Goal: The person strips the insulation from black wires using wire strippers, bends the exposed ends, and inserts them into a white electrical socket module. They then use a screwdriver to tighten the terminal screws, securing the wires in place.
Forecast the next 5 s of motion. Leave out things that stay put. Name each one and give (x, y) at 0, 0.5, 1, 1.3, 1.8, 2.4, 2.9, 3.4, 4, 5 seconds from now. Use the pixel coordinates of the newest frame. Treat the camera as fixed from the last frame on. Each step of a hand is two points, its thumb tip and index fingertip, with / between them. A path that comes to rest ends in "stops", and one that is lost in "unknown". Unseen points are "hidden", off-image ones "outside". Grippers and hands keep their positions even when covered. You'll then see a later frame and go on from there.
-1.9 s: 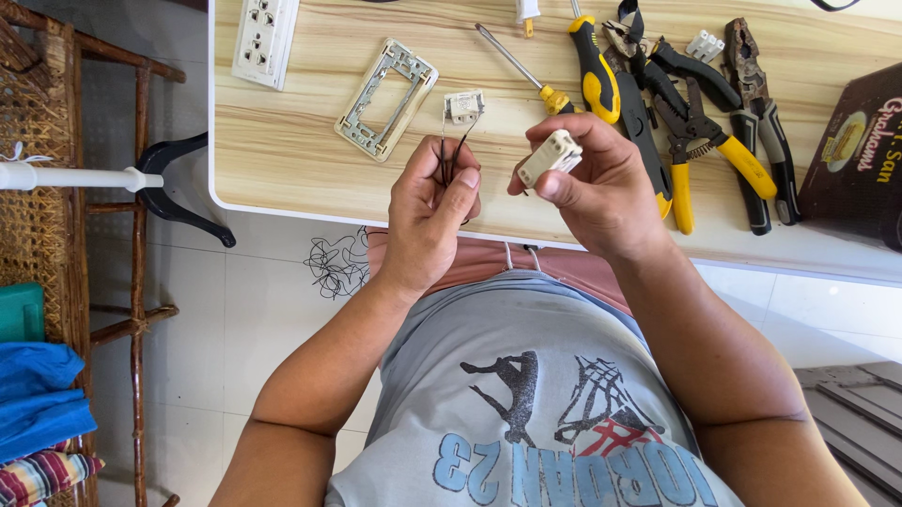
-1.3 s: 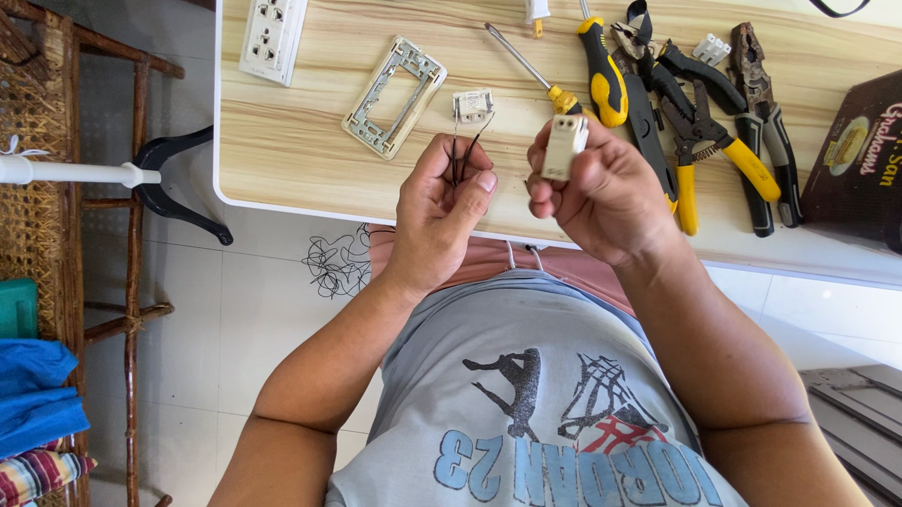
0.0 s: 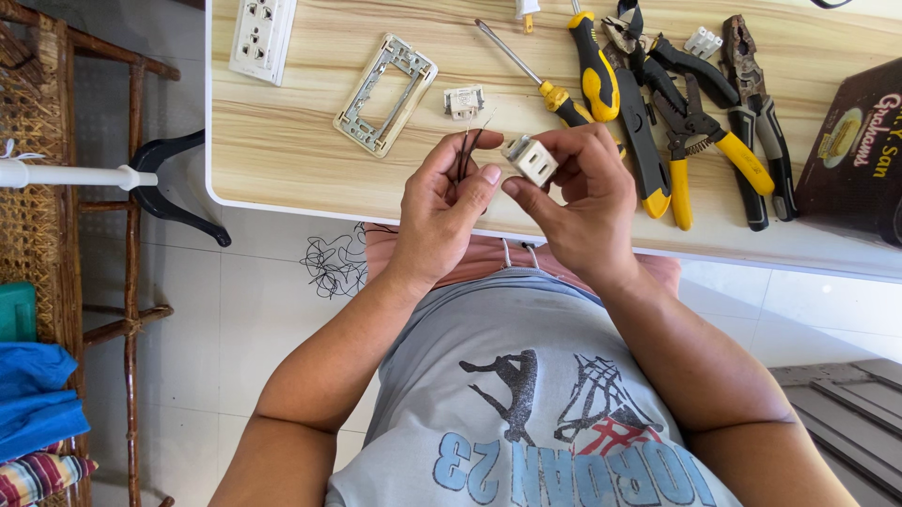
white socket module: (533, 159) (519, 168) (501, 158) (483, 135) (486, 138) (490, 138) (487, 133) (500, 125) (519, 105) (496, 132)
white socket module: (464, 101) (464, 101) (464, 101) (464, 101) (464, 101) (464, 101) (464, 101) (464, 101) (464, 100) (469, 155)
black wires with stripped ends: (464, 158) (477, 159) (468, 148) (466, 202) (465, 211) (467, 209) (469, 204) (448, 134) (449, 109) (451, 148)
left hand: (498, 170)/(500, 139) (506, 175)/(509, 145) (476, 160)/(500, 131) (473, 137)/(492, 116) (474, 137)/(497, 106) (474, 133)/(507, 114) (470, 129)/(499, 107) (473, 151)/(471, 112) (476, 117)/(458, 80) (476, 171)/(459, 131)
right hand: (506, 183)/(534, 147) (508, 183)/(535, 148) (503, 190)/(518, 159) (478, 165)/(502, 138) (477, 166)/(503, 144) (472, 168)/(502, 147) (474, 163)/(502, 140) (507, 147)/(524, 115) (518, 132)/(539, 113) (505, 138)/(503, 118)

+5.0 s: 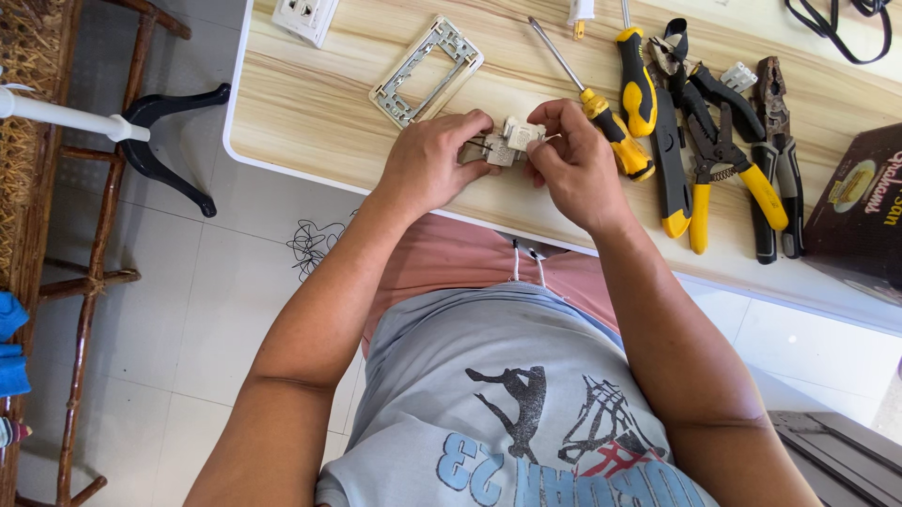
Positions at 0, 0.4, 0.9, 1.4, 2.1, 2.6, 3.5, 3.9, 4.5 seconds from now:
white socket module: (523, 135) (512, 158) (517, 153) (521, 148) (520, 155) (526, 154) (524, 149) stops
black wires with stripped ends: (475, 145) (474, 158) (471, 157) (477, 159) (479, 154) (396, 107) (476, 158) stops
left hand: (495, 171)/(486, 128) (487, 171)/(499, 138) (500, 178)/(477, 156) (505, 184)/(488, 125) (499, 169)/(511, 115) (431, 126)/(381, 80) (500, 180)/(509, 119) (512, 183)/(504, 121) (512, 187)/(503, 125)
right hand: (531, 142)/(532, 123) (518, 174)/(519, 146) (533, 167)/(525, 110) (521, 177)/(529, 106) (505, 187)/(518, 119) (510, 177)/(524, 125) (508, 181)/(535, 98) (517, 180)/(538, 97) (519, 181)/(538, 97)

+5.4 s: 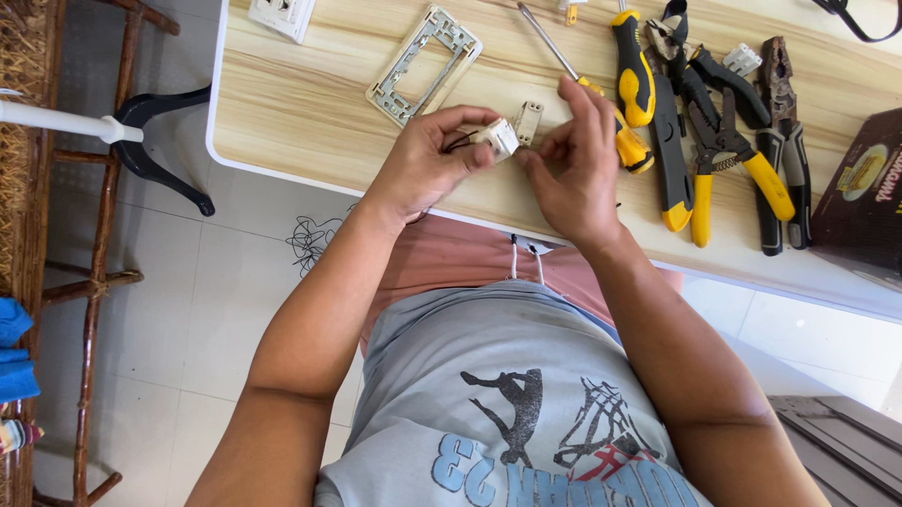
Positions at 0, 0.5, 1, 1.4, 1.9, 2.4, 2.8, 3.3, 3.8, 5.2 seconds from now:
white socket module: (495, 139) (544, 152) (595, 150) (598, 152) (588, 148) (583, 155) (576, 161) (579, 159) (577, 158) (514, 137)
black wires with stripped ends: (459, 141) (498, 166) (527, 185) (529, 191) (524, 187) (526, 185) (523, 184) (523, 185) (503, 167) (481, 141)
left hand: (495, 151)/(505, 118) (487, 132)/(526, 167) (522, 185)/(524, 178) (528, 196)/(529, 190) (527, 192)/(525, 188) (530, 191)/(536, 183) (528, 189)/(533, 181) (530, 192)/(536, 186) (573, 205)/(550, 152) (502, 151)/(513, 115)
right hand: (526, 156)/(566, 76) (541, 185)/(555, 123) (618, 160)/(573, 142) (622, 161)/(574, 146) (611, 163)/(564, 153) (610, 166)/(560, 151) (604, 168)/(556, 151) (606, 166)/(558, 154) (604, 158)/(557, 159) (691, 192)/(706, 184)

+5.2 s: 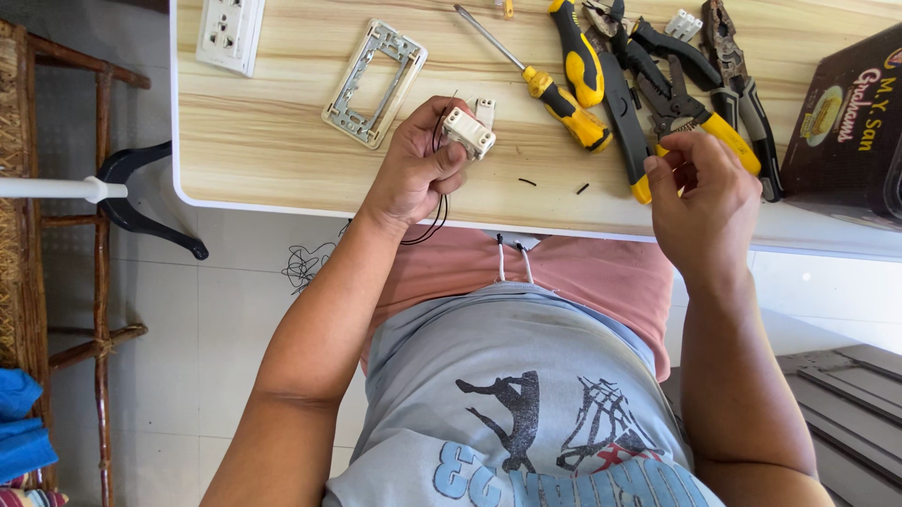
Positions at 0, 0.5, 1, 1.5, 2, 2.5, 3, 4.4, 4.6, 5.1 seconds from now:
white socket module: (468, 132) (463, 122) (466, 124) (463, 114) (457, 112) (461, 115) (459, 115) (461, 117) (462, 118) (468, 124)
black wires with stripped ends: (437, 141) (441, 129) (438, 217) (436, 220) (439, 218) stops
yellow and black screwdriver: (576, 49) (576, 49) (576, 49) (574, 30) (605, 195) (571, 210) (565, 213) (559, 216) stops
left hand: (458, 147)/(465, 111) (448, 124)/(474, 98) (450, 127)/(473, 102) (445, 116)/(473, 101) (447, 115)/(464, 86) (445, 121)/(462, 87) (448, 119)/(463, 87) (449, 120)/(464, 88) (449, 120)/(465, 88) (458, 125)/(475, 97)
right hand: (655, 159)/(668, 149) (728, 171)/(746, 152) (729, 142)/(729, 112) (568, 56)/(595, 34) (647, 212)/(630, 217) (614, 223)/(593, 234) (614, 222)/(583, 244) (603, 231)/(575, 245) (604, 230)/(575, 246) (583, 243)/(569, 241)

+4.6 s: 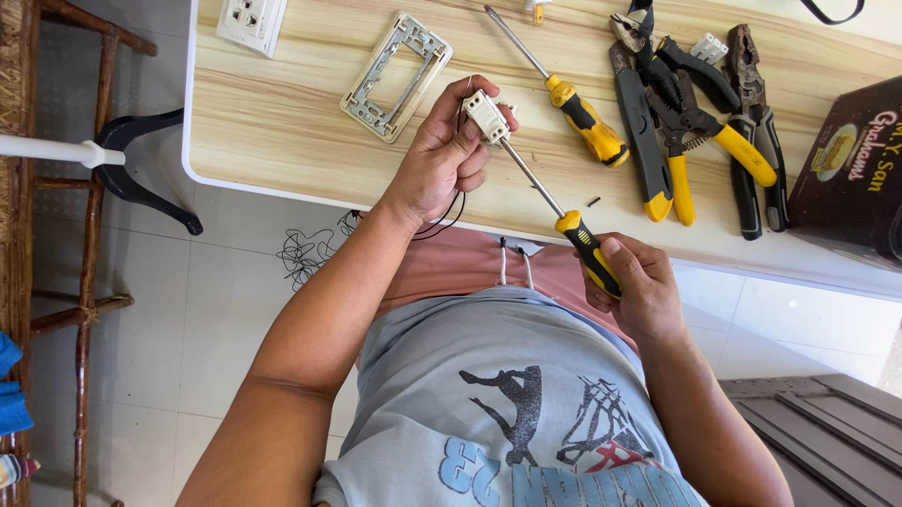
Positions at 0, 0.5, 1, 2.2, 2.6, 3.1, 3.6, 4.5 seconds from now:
white socket module: (486, 117) (492, 123) (496, 125) (509, 156) (543, 162) (602, 192) (612, 202) (601, 207)
black wires with stripped ends: (455, 211) (457, 211) (458, 212) (434, 140) (473, 142) (547, 160) (568, 171) (560, 178)
yellow and black screwdriver: (571, 224) (569, 229) (573, 227) (540, 98) (586, 106) (659, 153) (663, 170) (668, 174)
left hand: (474, 117)/(492, 87) (483, 123)/(501, 97) (486, 124)/(505, 101) (518, 180)/(483, 157) (539, 192)/(517, 164) (596, 217)/(586, 182) (610, 230)/(613, 186) (594, 230)/(584, 204)
right hand: (613, 242)/(582, 254) (591, 252)/(576, 250) (592, 253)/(587, 239) (531, 161)/(520, 129) (569, 165)/(554, 139) (626, 200)/(609, 175) (629, 210)/(610, 185) (623, 215)/(610, 190)

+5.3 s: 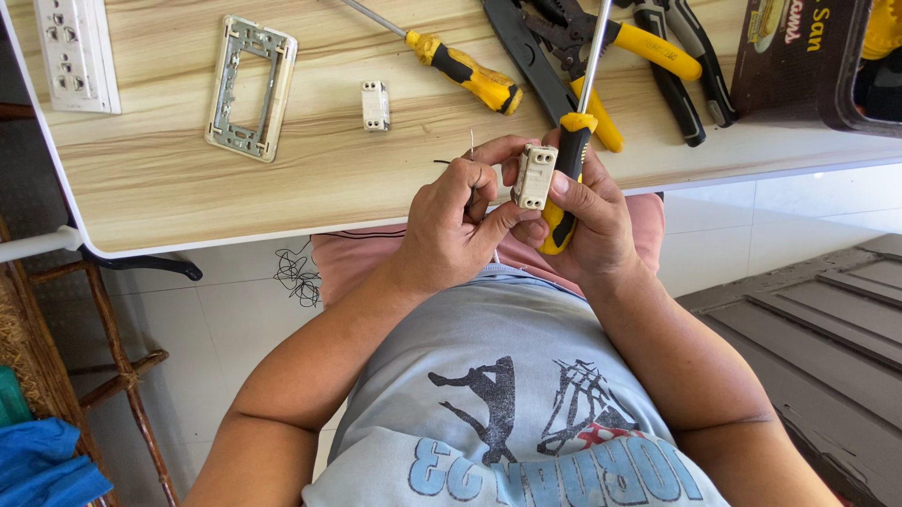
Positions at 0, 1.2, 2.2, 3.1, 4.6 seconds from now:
black wires with stripped ends: (474, 163) (458, 175) stops
yellow and black screwdriver: (578, 124) (553, 130) (545, 133) (542, 134) (553, 136)
left hand: (526, 202)/(483, 193) (521, 219)/(506, 183) stops
right hand: (562, 178)/(546, 151) (556, 183)/(528, 162) stops

